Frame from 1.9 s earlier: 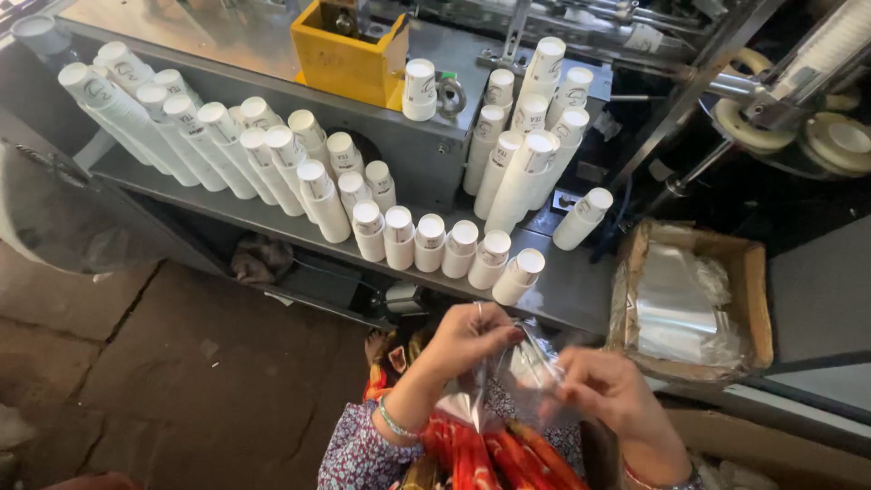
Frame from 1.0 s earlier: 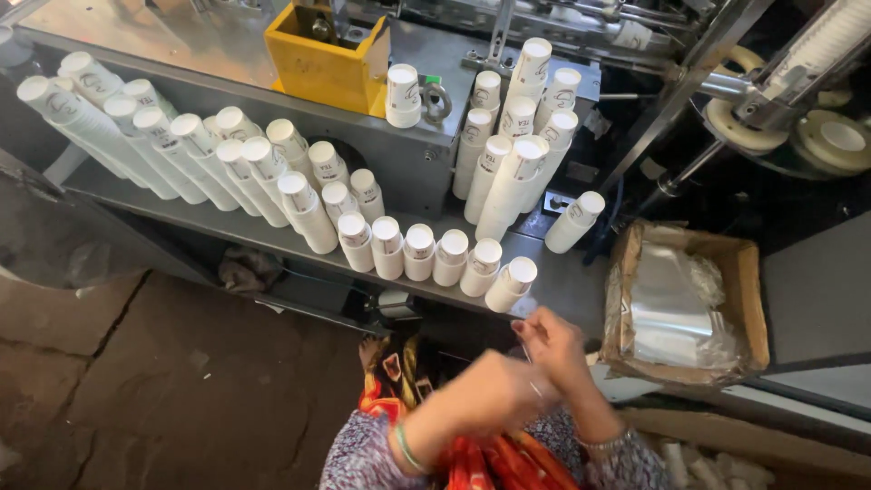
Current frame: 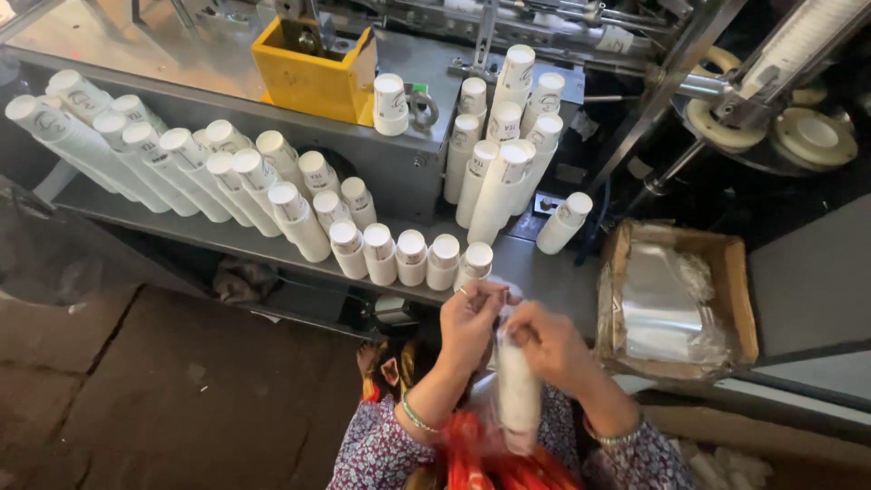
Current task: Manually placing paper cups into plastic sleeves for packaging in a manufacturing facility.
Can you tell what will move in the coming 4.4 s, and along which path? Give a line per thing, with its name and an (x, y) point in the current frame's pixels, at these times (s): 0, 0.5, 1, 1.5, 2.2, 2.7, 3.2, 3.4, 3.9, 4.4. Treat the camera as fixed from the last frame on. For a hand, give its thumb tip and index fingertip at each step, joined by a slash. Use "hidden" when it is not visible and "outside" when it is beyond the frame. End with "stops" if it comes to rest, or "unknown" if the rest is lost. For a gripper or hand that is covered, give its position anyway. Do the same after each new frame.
short paper cup stack: (519, 392) (516, 420) hidden hidden hidden hidden hidden hidden hidden hidden
short paper cup stack: (563, 223) (563, 223) (563, 223) (506, 265) (506, 274) (506, 274) (506, 274) (506, 274) (506, 274) (503, 298)
clear plastic sleeve: (517, 381) (516, 414) hidden hidden hidden hidden hidden hidden hidden hidden
clear plastic sleeve: (479, 402) (471, 438) (489, 405) (483, 397) (512, 364) (552, 427) (505, 414) (505, 386) (519, 390) (538, 291)
left hand: (502, 300)/(506, 296) (542, 376)/(542, 362) (526, 349)/(530, 348) (516, 348)/(519, 345) (498, 318)/(502, 312) (534, 360)/(538, 342) (528, 347)/(532, 327) (513, 328)/(514, 313) (527, 357)/(516, 355) (480, 304)/(480, 303)
right hand: (514, 329)/(514, 325) (540, 398)/(550, 383) (606, 271)/(613, 265) (518, 266)/(529, 251) (532, 368)/(545, 365) (538, 380)/(519, 349) (530, 356)/(519, 342) (553, 358)/(552, 365) (519, 316)/(522, 324) (514, 279)/(506, 273)

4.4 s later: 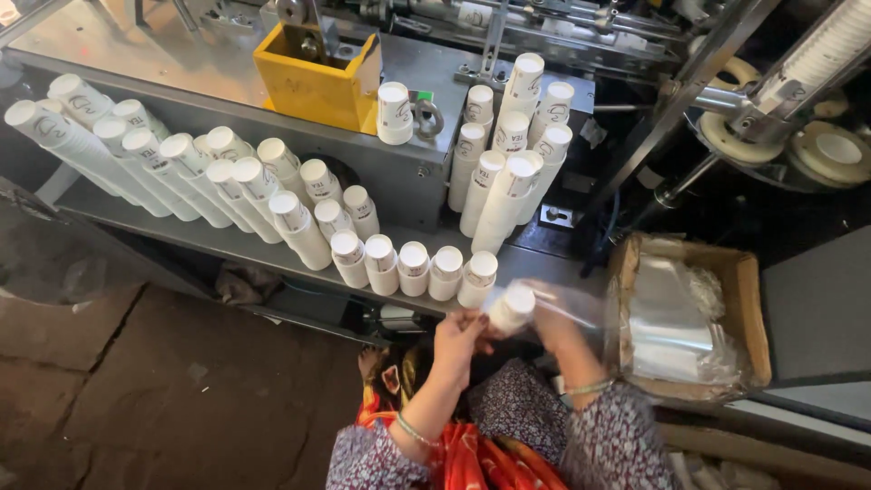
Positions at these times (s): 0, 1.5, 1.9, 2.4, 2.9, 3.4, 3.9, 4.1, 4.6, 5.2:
short paper cup stack: (476, 279) (476, 279) (476, 279) (476, 279) (476, 279) (476, 279) (476, 279) (476, 279) (484, 284) (524, 431)
clear plastic sleeve: hidden hidden (650, 299) (557, 401) (551, 358) (547, 432) (536, 390) (515, 358) (505, 298) (522, 417)
left hand: (486, 317)/(486, 317) (545, 359)/(547, 363) (531, 356)/(535, 361) (539, 354)/(546, 354) (454, 313)/(462, 313) (529, 368)/(540, 363) (517, 375)/(511, 383) (545, 403)/(527, 406) (463, 293)/(468, 289) (494, 316)/(500, 308)
right hand: (520, 292)/(512, 285) (651, 288)/(644, 286) (656, 284)/(658, 281) (570, 382)/(564, 374) (584, 371)/(588, 371) (582, 369)/(556, 363) (540, 384)/(539, 381) (514, 342)/(515, 343) (497, 254)/(495, 248) (513, 353)/(511, 347)

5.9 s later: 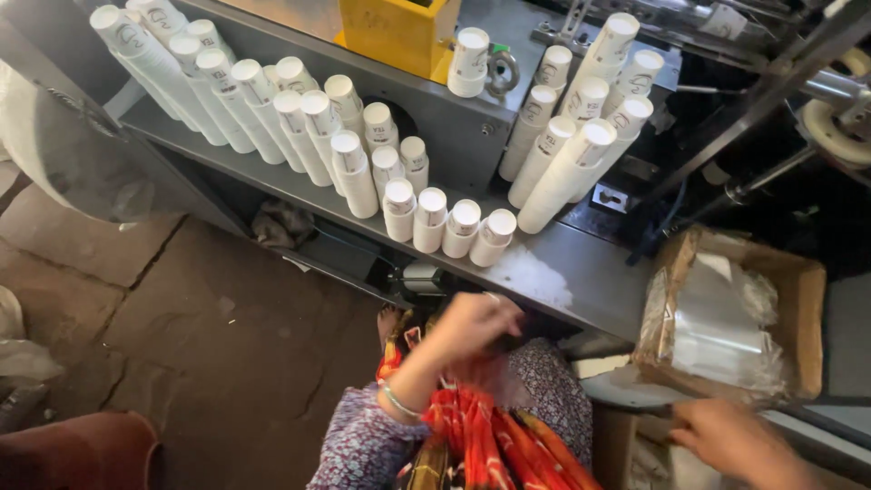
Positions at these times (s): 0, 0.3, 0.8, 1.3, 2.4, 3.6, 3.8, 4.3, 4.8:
short paper cup stack: (493, 238) (493, 238) (503, 248) (511, 250) (549, 273) (553, 272) (553, 272) (553, 272) (532, 349)
short paper cup stack: (460, 229) (460, 229) (475, 236) (485, 240) (520, 256) stops
short paper cup stack: (429, 220) (429, 220) (443, 226) (454, 229) (490, 240) stops
short paper cup stack: (399, 211) (399, 211) (412, 211) (423, 215) (460, 228) stops
clear plastic sleeve: (490, 378) (391, 308) hidden hidden (527, 360) (553, 389) (577, 404) (596, 363) (545, 360)
left hand: (515, 313)/(520, 315) (398, 238)/(391, 232) (430, 242)/(409, 214) (424, 238)/(406, 214) (530, 323)/(517, 320) (545, 337)/(560, 314) (542, 340)/(551, 332) (556, 335)/(559, 331) (509, 318)/(515, 316)
right hand: (673, 438)/(680, 429) (580, 312)/(581, 295) (510, 252)/(518, 233) (555, 282)/(563, 261) (533, 290)/(551, 272) (561, 352)/(563, 349) (594, 338)/(585, 345) (572, 310)/(573, 313) (545, 305)/(547, 298)

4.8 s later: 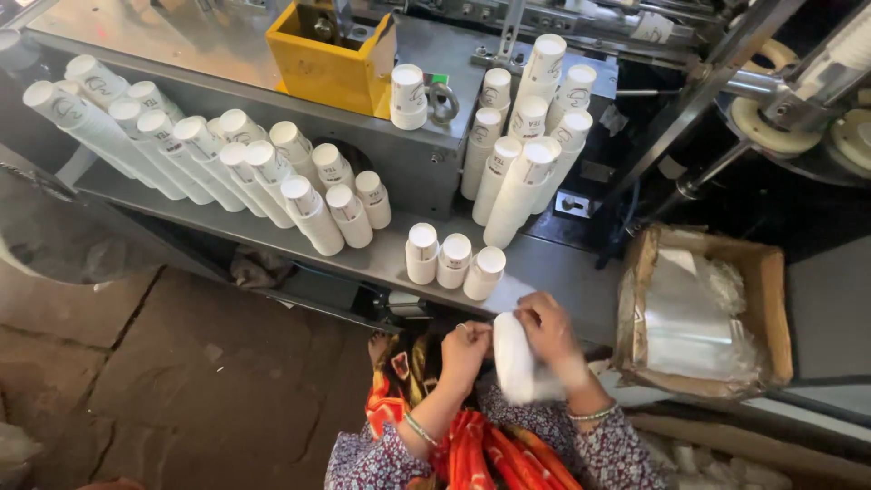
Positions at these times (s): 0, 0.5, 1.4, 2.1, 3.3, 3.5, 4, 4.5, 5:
short paper cup stack: (513, 358) (545, 406) hidden hidden hidden hidden hidden hidden hidden
tall paper cup stack: (517, 195) (517, 195) (517, 195) (517, 195) (536, 269) (539, 270) (540, 267) (521, 271) (520, 280)
short paper cup stack: hidden hidden hidden hidden hidden hidden hidden (599, 267) (537, 250)
clear plastic sleeve: (528, 367) (548, 395) hidden hidden hidden hidden hidden hidden hidden
clear plastic sleeve: hidden hidden hidden (589, 362) (493, 354) (493, 344) (501, 346) (518, 343) (501, 360)
left hand: (488, 330)/(493, 327) (538, 353)/(547, 357) (542, 344)/(541, 346) (551, 332)/(555, 309) (490, 330)/(493, 317) (483, 324)/(500, 297) (487, 323)/(505, 295) (519, 319)/(524, 281) (488, 336)/(483, 334)
right hand: (521, 312)/(521, 305) (585, 341)/(582, 336) (663, 275)/(669, 264) (616, 356)/(599, 353) (528, 291)/(538, 267) (529, 294)/(538, 270) (530, 296)/(541, 269) (558, 281)/(583, 244) (502, 301)/(529, 278)

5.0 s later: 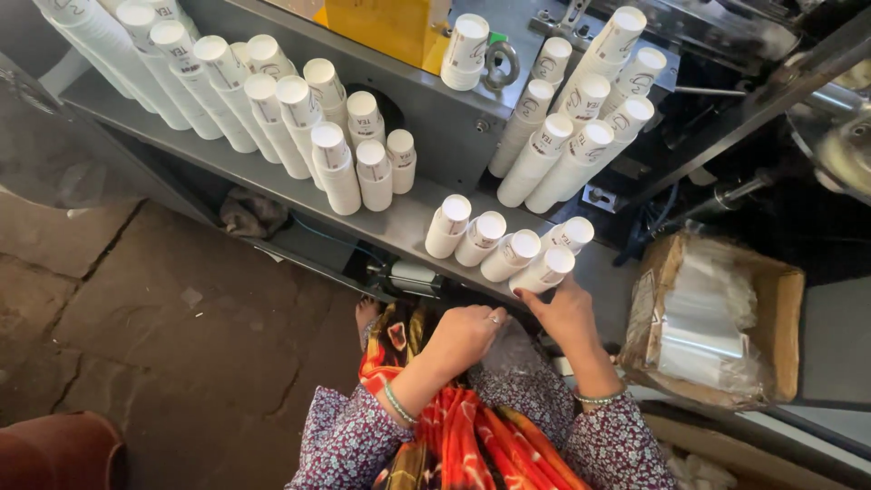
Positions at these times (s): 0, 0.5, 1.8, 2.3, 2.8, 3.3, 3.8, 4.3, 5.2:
tall paper cup stack: (542, 272) (543, 277) (521, 302) (552, 426) (610, 455) hidden hidden hidden hidden
short paper cup stack: (566, 237) (566, 237) (566, 237) (566, 237) (566, 237) (566, 237) (566, 237) (566, 237) (551, 260)
clear plastic sleeve: (510, 351) (539, 364) (542, 313) (554, 411) (616, 446) hidden hidden hidden hidden
clear plastic sleeve: hidden hidden hidden hidden hidden hidden (738, 290) (668, 392) (520, 394)
left hand: (500, 325)/(495, 322) (528, 359)/(560, 334) (504, 297)/(504, 296) (555, 314)/(558, 308) (626, 429)/(615, 403) (581, 355)/(582, 355) (582, 332)/(584, 330) (575, 392)/(582, 392) (530, 352)/(522, 349)
right hand: (518, 291)/(548, 270) (547, 357)/(535, 327) (536, 292)/(537, 290) (559, 352)/(560, 343) (637, 428)/(635, 424) (787, 333)/(783, 325) (753, 295)/(755, 294) (809, 423)/(795, 416) (559, 256)/(576, 242)

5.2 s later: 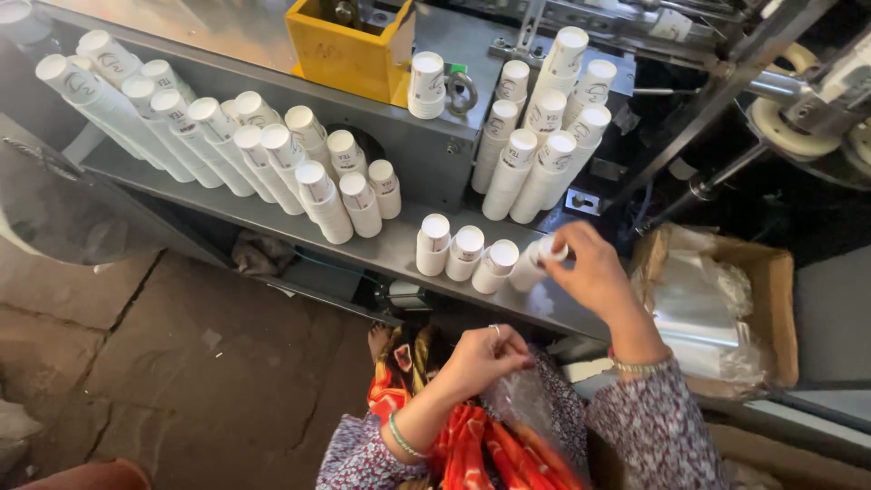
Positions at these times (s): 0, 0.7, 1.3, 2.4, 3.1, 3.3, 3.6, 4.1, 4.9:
short paper cup stack: (536, 264) (526, 276) (526, 276) (557, 402) hidden hidden hidden hidden hidden
long paper cup stack: hidden hidden hidden hidden hidden outside outside outside (604, 242)
clear plastic sleeve: (521, 397) (558, 402) (563, 358) (567, 382) hidden hidden hidden hidden hidden
left hand: (527, 356)/(520, 353) (529, 350)/(544, 329) (542, 358)/(533, 355) (569, 374)/(577, 339) (584, 290)/(574, 289) (586, 293)/(578, 291) (587, 293)/(580, 293) (578, 281)/(576, 279) (537, 311)/(522, 285)
right hand: (543, 260)/(558, 244) (560, 379)/(563, 378) (545, 309)/(549, 314) (621, 317)/(622, 313) outside outside unknown

